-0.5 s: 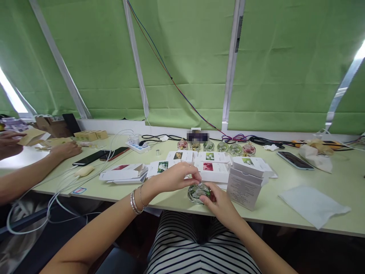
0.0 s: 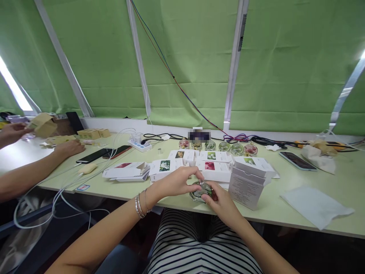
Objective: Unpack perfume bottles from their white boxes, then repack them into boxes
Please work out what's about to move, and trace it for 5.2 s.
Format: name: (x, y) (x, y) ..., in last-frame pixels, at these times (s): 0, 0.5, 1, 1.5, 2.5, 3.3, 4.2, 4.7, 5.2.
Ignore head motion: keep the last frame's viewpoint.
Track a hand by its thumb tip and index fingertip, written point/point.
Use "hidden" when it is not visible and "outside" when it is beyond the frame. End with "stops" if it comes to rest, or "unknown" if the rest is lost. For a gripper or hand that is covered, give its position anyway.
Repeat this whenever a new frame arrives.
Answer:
round green glass perfume bottle: (200, 192) (201, 193) (200, 192) (199, 192) (200, 192) (201, 193) (283, 197) (217, 169) (216, 163)
white printed perfume box: (246, 187) (246, 187) (246, 187) (246, 187) (246, 187) (246, 187) (245, 185) (213, 199) (212, 197)
shiny perfume cap: (160, 151) (160, 151) (160, 151) (159, 148) (187, 155) (202, 178) (337, 188) (243, 162) (230, 156)
left hand: (201, 189)/(203, 181) (206, 183)/(202, 179) (168, 136)/(168, 137) (166, 143)/(165, 140) (189, 159)/(190, 155) (203, 182)/(204, 181) (244, 188)/(243, 178) (207, 197)/(211, 184) (205, 196)/(204, 183)
right hand: (203, 194)/(201, 186) (203, 195)/(201, 185) (203, 195)/(201, 185) (201, 188)/(201, 173) (200, 188)/(198, 178) (202, 187)/(203, 171) (280, 206)/(334, 177) (223, 178)/(257, 161) (219, 171)/(237, 150)

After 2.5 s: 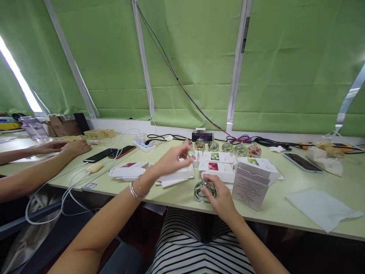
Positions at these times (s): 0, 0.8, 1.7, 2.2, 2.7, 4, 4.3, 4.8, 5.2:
round green glass perfume bottle: (204, 192) (205, 192) (288, 195) (223, 167) (221, 163) hidden hidden hidden hidden
white printed perfume box: (250, 187) (250, 187) (250, 186) (217, 199) stops
shiny perfume cap: (192, 155) (206, 178) (343, 187) (250, 160) (236, 155) hidden hidden hidden hidden
left hand: (193, 159)/(194, 155) (207, 182)/(208, 181) (248, 188)/(247, 178) (211, 196)/(215, 184) (209, 195)/(208, 182) (211, 195)/(207, 176) (209, 188)/(204, 176) (207, 180)/(209, 182) (207, 180)/(210, 182)
right hand: (204, 188)/(202, 178) (206, 187)/(207, 170) (286, 205)/(340, 176) (228, 176)/(263, 159) (224, 170)/(242, 149) (222, 191)/(214, 183) (225, 187)/(214, 185) (231, 179)/(235, 173) (229, 183)/(234, 182)

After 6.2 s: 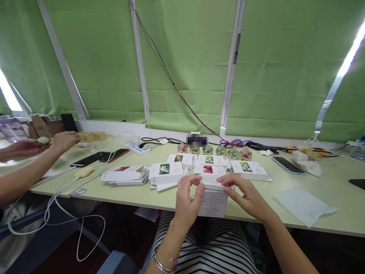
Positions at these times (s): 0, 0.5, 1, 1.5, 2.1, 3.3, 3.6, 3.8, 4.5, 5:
left hand: (201, 185)/(201, 181) (201, 187)/(204, 185) (203, 186)/(205, 184) (201, 186)/(206, 184) (203, 197)/(211, 193) (208, 197)/(215, 194) stops
right hand: (225, 188)/(220, 186) (226, 189)/(219, 190) (225, 186)/(219, 188) (225, 185)/(219, 188) (223, 185)/(216, 185) (222, 188)/(220, 192) stops

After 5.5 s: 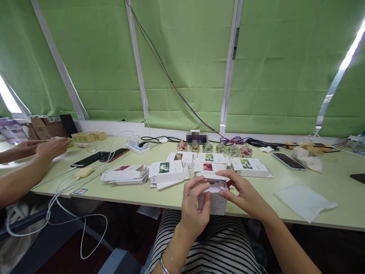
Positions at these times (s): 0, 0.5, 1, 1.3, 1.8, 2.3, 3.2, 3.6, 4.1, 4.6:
round green glass perfume bottle: hidden hidden (214, 204) (214, 219) hidden hidden hidden hidden hidden hidden
white printed perfume box: (214, 198) (213, 199) (216, 203) (217, 222) (214, 198) (214, 196) (215, 192) stops
plain white cardboard box insert: hidden hidden (222, 215) (220, 234) hidden hidden hidden hidden hidden hidden
shiny perfume cap: hidden hidden (214, 202) (214, 218) hidden hidden hidden hidden hidden hidden
left hand: (206, 193)/(209, 184) (220, 193)/(218, 180) (204, 208)/(213, 211) (203, 228)/(213, 234) (211, 181)/(217, 188) (215, 182)/(219, 191) (211, 174)/(213, 183) (209, 177)/(209, 183) (212, 177)/(217, 184) (212, 176)/(212, 184)
right hand: (220, 189)/(217, 175) (221, 188)/(216, 180) (227, 209)/(223, 202) (236, 224)/(228, 224) (227, 195)/(229, 192) (227, 192)/(229, 187) (226, 190)/(229, 184) (226, 192)/(228, 185) (226, 191)/(228, 178) (226, 191)/(228, 179)

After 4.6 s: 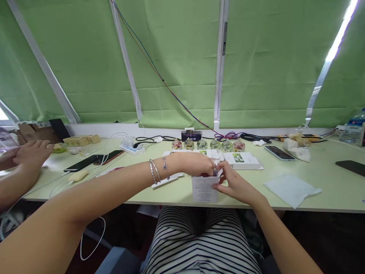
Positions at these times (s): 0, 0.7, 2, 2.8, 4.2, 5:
white printed perfume box: (205, 188) (204, 188) (192, 191) (195, 185) (213, 175) (251, 180)
plain white cardboard box insert: hidden hidden hidden (196, 192) (210, 162) (202, 176)
left hand: (202, 172)/(202, 179) (200, 170)/(208, 176) (197, 192)/(192, 188) (172, 186)/(172, 184) (207, 161)/(209, 164) (196, 171)/(202, 164)
right hand: (215, 185)/(217, 173) (211, 183)/(215, 163) (206, 196)/(202, 181) (211, 193)/(207, 179) (222, 182)/(217, 171) (262, 172)/(258, 170)

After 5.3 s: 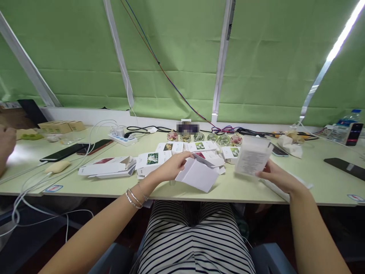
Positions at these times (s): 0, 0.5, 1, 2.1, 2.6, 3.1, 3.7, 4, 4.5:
round green glass perfume bottle: hidden hidden (209, 161) (211, 140) (194, 176) (199, 175) stops
plain white cardboard box insert: (199, 174) (198, 175) (214, 174) (217, 168) (223, 168) (221, 167) (222, 167) (219, 165) (219, 165)
small silver spray nozzle: hidden hidden hidden hidden (223, 191) (217, 191) (208, 190) (206, 195) (208, 177)
left hand: (191, 166)/(199, 162) (191, 166)/(198, 164) (204, 159)/(208, 158) (209, 130)/(211, 130) (188, 165)/(197, 170) (223, 204)/(235, 197) (212, 190)/(208, 183) (205, 192)/(200, 182) (192, 180)/(189, 169)
right hand: (254, 172)/(251, 157) (254, 163)/(257, 156) (220, 177)/(220, 179) (224, 176)/(224, 178) (229, 177)/(230, 179) (226, 176)/(227, 180) (231, 177)/(233, 178) (219, 194)/(213, 191) (208, 180)/(205, 179)

